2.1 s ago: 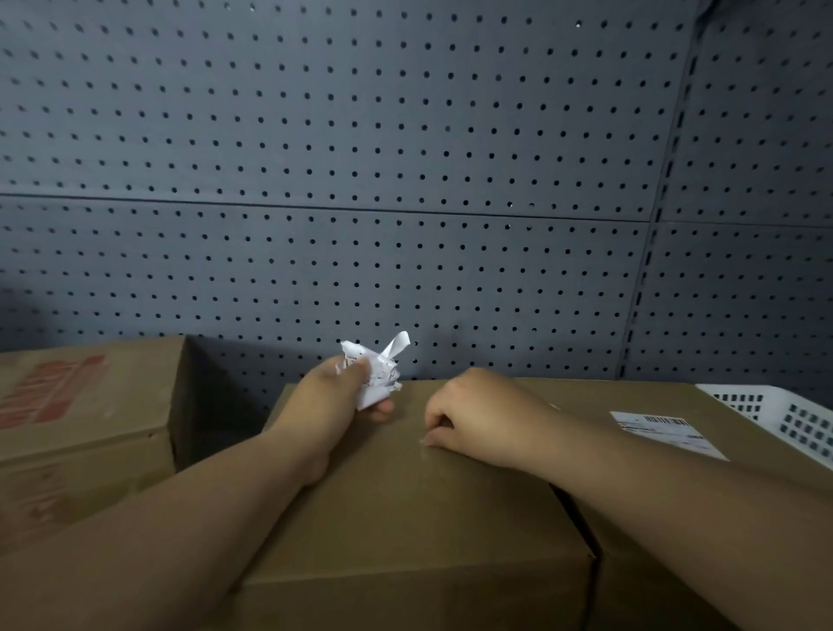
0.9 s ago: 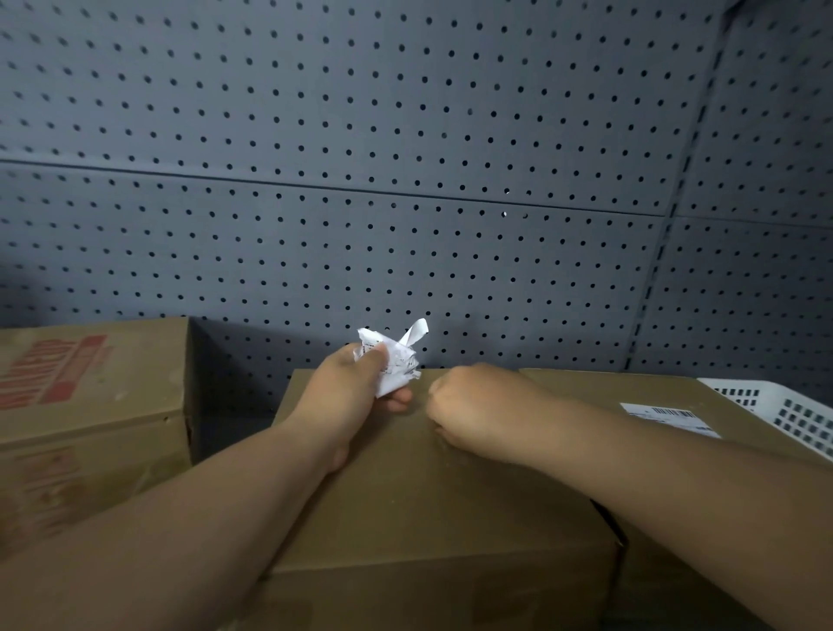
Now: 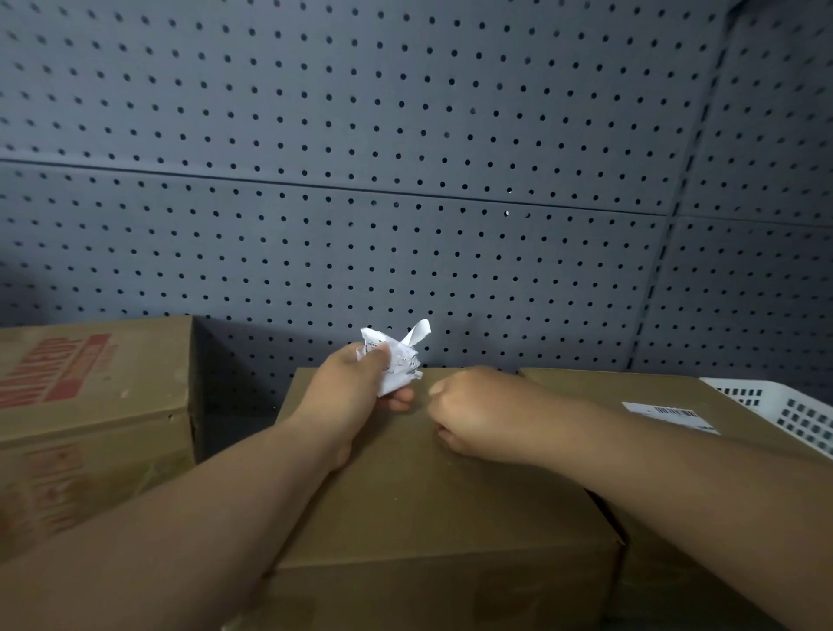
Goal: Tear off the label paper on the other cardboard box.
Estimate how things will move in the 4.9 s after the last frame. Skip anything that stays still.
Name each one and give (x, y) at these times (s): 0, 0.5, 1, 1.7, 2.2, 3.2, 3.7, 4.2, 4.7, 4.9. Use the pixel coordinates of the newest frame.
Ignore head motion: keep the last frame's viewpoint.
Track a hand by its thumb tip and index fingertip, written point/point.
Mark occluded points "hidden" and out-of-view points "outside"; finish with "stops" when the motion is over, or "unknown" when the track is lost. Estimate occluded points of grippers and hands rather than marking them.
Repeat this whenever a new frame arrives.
left hand: (382, 347)/(407, 366) (405, 349)/(425, 369) (401, 337)/(415, 365) (391, 335)/(406, 361) stops
right hand: (437, 418)/(449, 425) (416, 335)/(426, 342) (421, 347)/(420, 359) (464, 417)/(436, 437) (459, 413)/(425, 417) (440, 395)/(428, 422) (443, 395)/(434, 426) (447, 388)/(440, 423) (446, 390)/(453, 421) (445, 396)/(425, 419)

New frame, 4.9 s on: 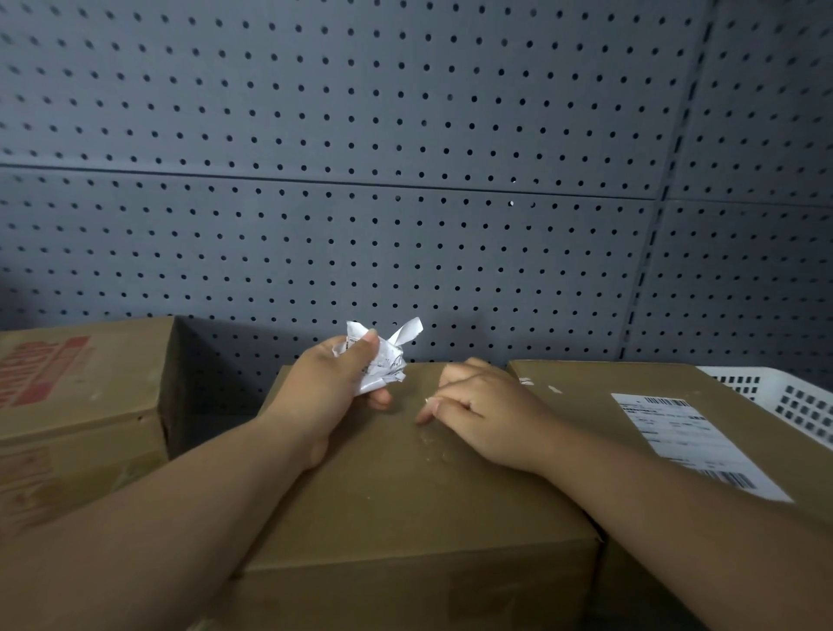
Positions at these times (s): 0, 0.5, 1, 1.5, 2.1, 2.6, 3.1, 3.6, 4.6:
crumpled white label paper: (381, 356) (380, 357) (381, 357) (383, 357) (386, 360) (367, 350) (363, 345) (370, 352) (389, 359)
left hand: (374, 330)/(388, 358) (372, 330)/(388, 357) (373, 330)/(392, 358) (375, 331)/(394, 359) (382, 331)/(399, 361) (375, 327)/(381, 353) (361, 329)/(371, 351) (370, 335)/(382, 356) (390, 344)/(397, 359)
right hand: (425, 391)/(406, 415) (470, 395)/(455, 411) (446, 418)/(444, 422) (454, 424)/(457, 438) (405, 335)/(400, 346) (382, 320)/(380, 331) (421, 459)/(400, 404) (423, 450)/(404, 409) (441, 426)/(422, 406)

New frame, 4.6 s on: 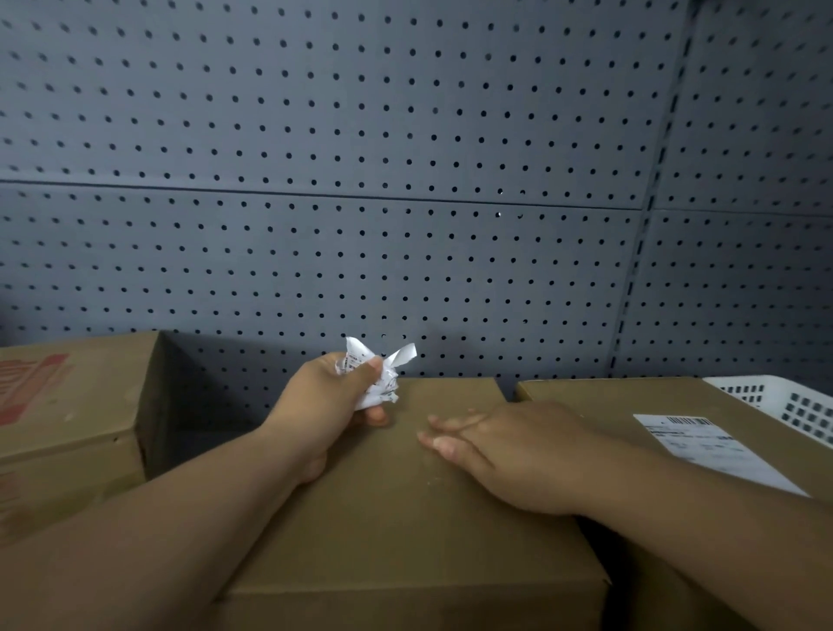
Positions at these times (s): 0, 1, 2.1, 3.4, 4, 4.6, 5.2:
right hand: (428, 442)/(410, 420) (425, 456)/(401, 428) (413, 407)/(436, 415) (411, 405)/(435, 412) (409, 421)/(437, 426) (421, 416)/(435, 424) (438, 453)/(412, 439)

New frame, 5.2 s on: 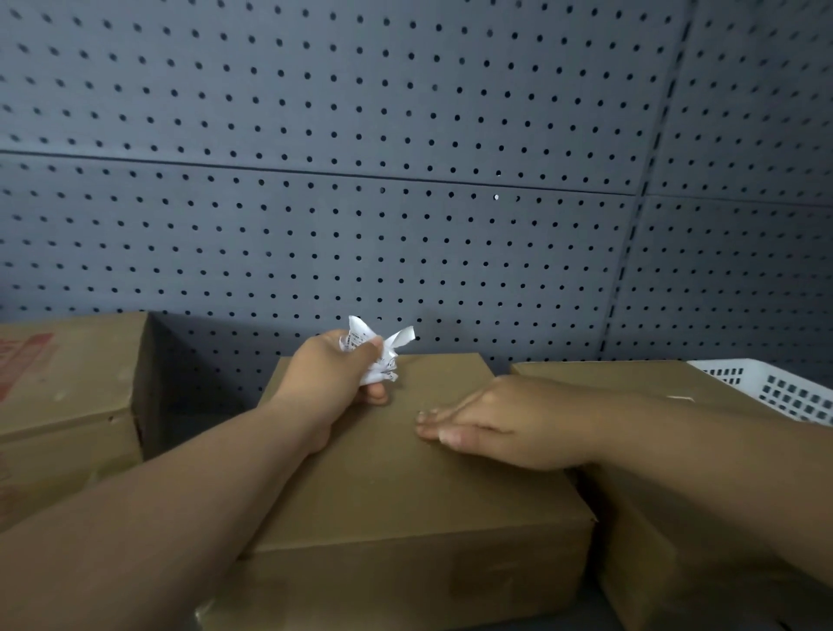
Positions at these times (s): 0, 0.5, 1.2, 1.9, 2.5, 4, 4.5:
crumpled white label paper: (376, 351) (378, 351) (375, 349) (380, 351) (376, 349) (376, 351) (397, 341)
left hand: (377, 341)/(383, 357) (379, 340)/(385, 356) (376, 339)/(382, 354) (380, 342)/(386, 357) (372, 337)/(377, 351) (378, 339)/(387, 354) (405, 325)/(410, 343)
right hand: (438, 430)/(411, 418) (449, 445)/(418, 448) (435, 444)/(411, 457) (438, 493)/(409, 439) (425, 442)/(408, 446) (371, 474)/(384, 484) (401, 308)/(398, 317)

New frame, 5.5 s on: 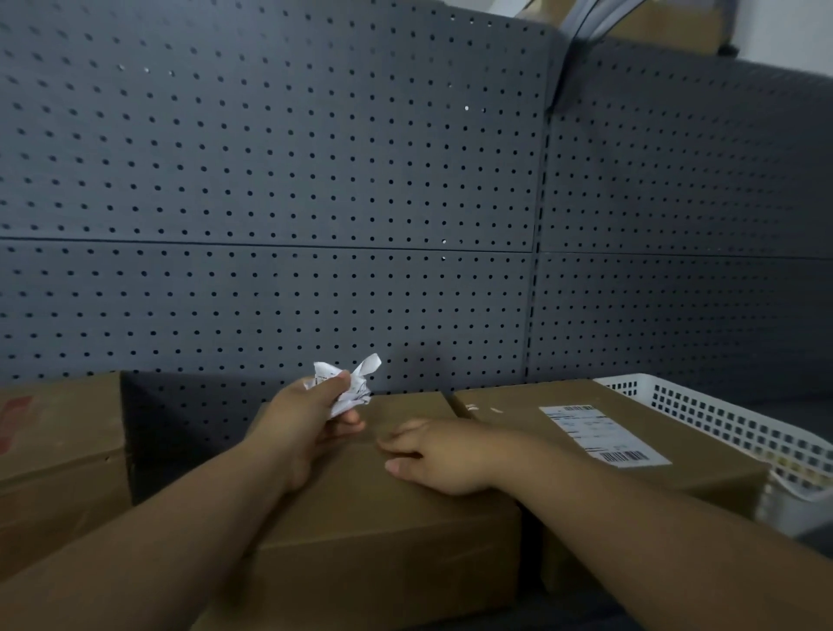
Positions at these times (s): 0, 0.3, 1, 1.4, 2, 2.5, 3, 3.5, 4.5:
right hand: (383, 460)/(377, 439) (398, 424)/(390, 428) (382, 433)/(412, 429) (383, 429)/(407, 429) (383, 426)/(389, 424) (380, 432)/(395, 424) (379, 440)/(394, 427) (393, 419)/(400, 420) (396, 416)/(394, 417)

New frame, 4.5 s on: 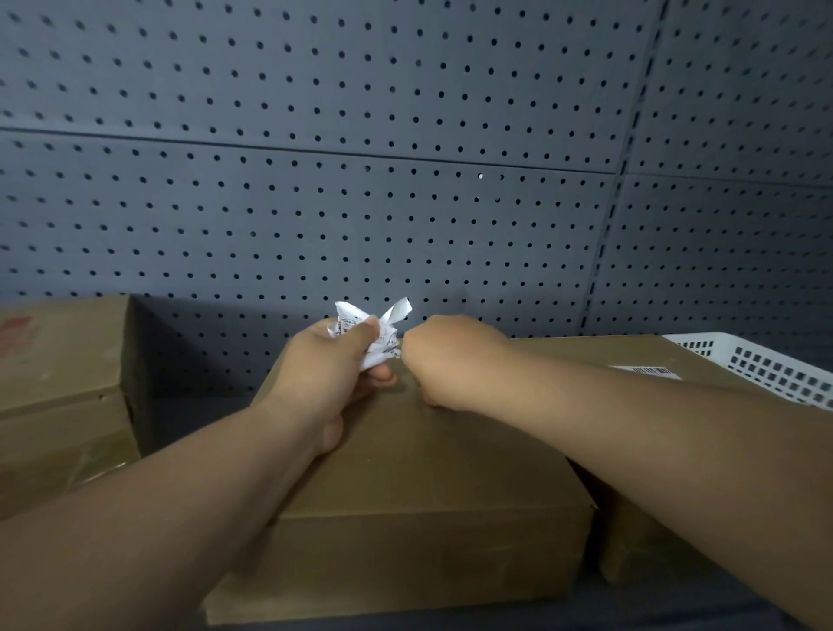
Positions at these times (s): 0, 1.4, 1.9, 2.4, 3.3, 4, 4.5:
right hand: (435, 366)/(434, 369) (430, 373)/(432, 384) (450, 346)/(451, 357) (425, 377)/(452, 389) (465, 354)/(468, 361) (428, 377)/(436, 384) (438, 350)/(443, 358)

